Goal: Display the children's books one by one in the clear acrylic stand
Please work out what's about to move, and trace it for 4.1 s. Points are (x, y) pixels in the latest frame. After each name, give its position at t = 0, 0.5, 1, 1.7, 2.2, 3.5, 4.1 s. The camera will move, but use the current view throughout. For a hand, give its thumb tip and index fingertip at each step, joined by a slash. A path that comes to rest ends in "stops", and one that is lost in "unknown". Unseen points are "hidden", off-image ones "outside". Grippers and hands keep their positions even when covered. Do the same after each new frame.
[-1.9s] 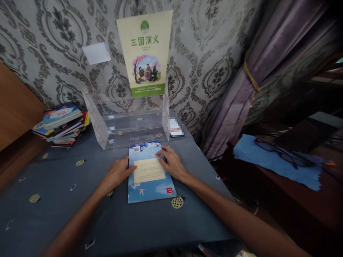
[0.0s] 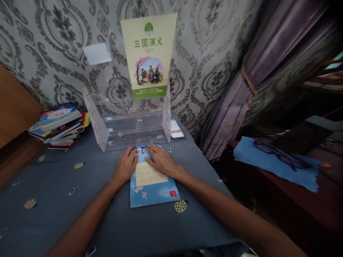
blue children's fairy tale book: (152, 173) (152, 173) (144, 178) (134, 187) stops
left hand: (136, 156)/(137, 150) (135, 156)/(137, 150) (136, 155)/(140, 152) (154, 169)/(150, 160) (164, 178)/(158, 172) (160, 177)/(158, 170) (160, 177)/(158, 169)
right hand: (146, 158)/(145, 149) (152, 154)/(151, 147) (148, 165)/(150, 154) (165, 153)/(161, 156) (169, 153)/(163, 155) stops

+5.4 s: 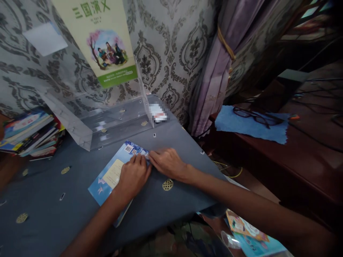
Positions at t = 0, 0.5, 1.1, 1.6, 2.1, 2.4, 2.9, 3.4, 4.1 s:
blue children's fairy tale book: (120, 178) (125, 179) (136, 160) stops
left hand: (147, 163)/(144, 158) (121, 166)/(122, 156) (128, 155)/(124, 148) (146, 173)/(144, 161) (154, 181)/(151, 167) (154, 180)/(151, 167) (154, 178)/(152, 168) (152, 177)/(152, 168) (154, 180)/(153, 168)
right hand: (149, 157)/(151, 160) (145, 163)/(144, 157) (142, 142)/(139, 135) (141, 141)/(139, 135) (143, 142)/(139, 136) (149, 152)/(143, 151) (153, 157)/(152, 166) (152, 157)/(152, 166) (156, 162)/(159, 173)

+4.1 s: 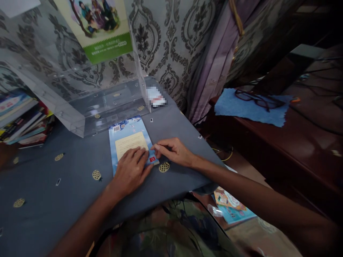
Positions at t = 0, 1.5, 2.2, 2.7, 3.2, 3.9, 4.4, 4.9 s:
left hand: (152, 163)/(151, 153) (152, 164)/(151, 155) (152, 165)/(151, 155) (144, 173)/(147, 160) (119, 188)/(125, 176) (114, 190)/(120, 179) (114, 189)/(120, 178) (110, 175)/(116, 165)
right hand: (154, 146)/(156, 157) (160, 154)/(157, 159) (158, 160)/(157, 166) (157, 162)/(157, 166) (156, 163)/(156, 167) (114, 179)/(105, 167) (122, 137)/(119, 128) (134, 143)/(130, 133)

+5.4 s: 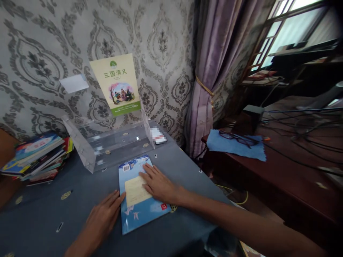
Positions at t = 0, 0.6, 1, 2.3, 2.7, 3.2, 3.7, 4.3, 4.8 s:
blue children's fairy tale book: (141, 190) (155, 236) (156, 236) (133, 176) (140, 175) (138, 178) (142, 180) stops
left hand: (116, 205)/(126, 194) outside/(138, 245) outside/(136, 245) (105, 168)/(111, 183) (119, 169)/(127, 174) (119, 172)/(119, 172) (129, 176)/(126, 170) (127, 176)/(126, 167) (128, 169)/(128, 162)
right hand: (143, 186)/(139, 174) (162, 234)/(150, 213) (200, 252)/(174, 239) (151, 160)/(151, 166) (154, 152)/(153, 159) (146, 152)/(150, 159) (149, 155)/(153, 162) (152, 161)/(149, 156) (150, 162)/(149, 160)

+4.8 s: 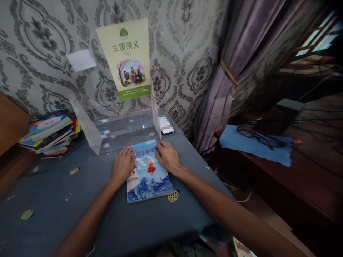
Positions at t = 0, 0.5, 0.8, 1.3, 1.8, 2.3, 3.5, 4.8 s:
blue children's fairy tale book: (146, 168) (148, 170) (147, 169) (140, 174) (131, 180) (130, 179) (131, 180) (138, 169)
left hand: (133, 156)/(133, 149) (130, 156)/(132, 152) (130, 156)/(132, 150) (130, 156)/(133, 150) (155, 166)/(150, 161) (156, 164)/(152, 162) (157, 165)/(152, 161) (153, 197)/(153, 182)
right hand: (155, 151)/(154, 149) (131, 155)/(125, 151) (140, 152)/(137, 148) (152, 148)/(150, 145) (157, 147)/(153, 148) (160, 144)/(155, 146) (157, 150)/(161, 159) (151, 157)/(146, 153)

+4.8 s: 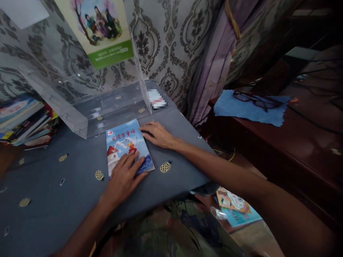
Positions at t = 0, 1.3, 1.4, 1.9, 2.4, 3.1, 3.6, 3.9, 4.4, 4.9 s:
left hand: (146, 171)/(145, 158) (145, 171)/(146, 160) (141, 168)/(143, 158) (116, 142)/(113, 134) (116, 140)/(115, 133) (120, 137)/(118, 132) (134, 132)/(133, 126) (141, 129)/(140, 123) (135, 126)/(140, 121) (133, 127)/(136, 117)
right hand: (142, 134)/(137, 130) (146, 171)/(138, 157) (146, 171)/(138, 157) (150, 172)/(144, 169) (152, 171)/(148, 173) (154, 164)/(148, 165) (150, 174)/(145, 169) (153, 171)/(147, 169) (152, 162)/(148, 162) (137, 129)/(132, 124)

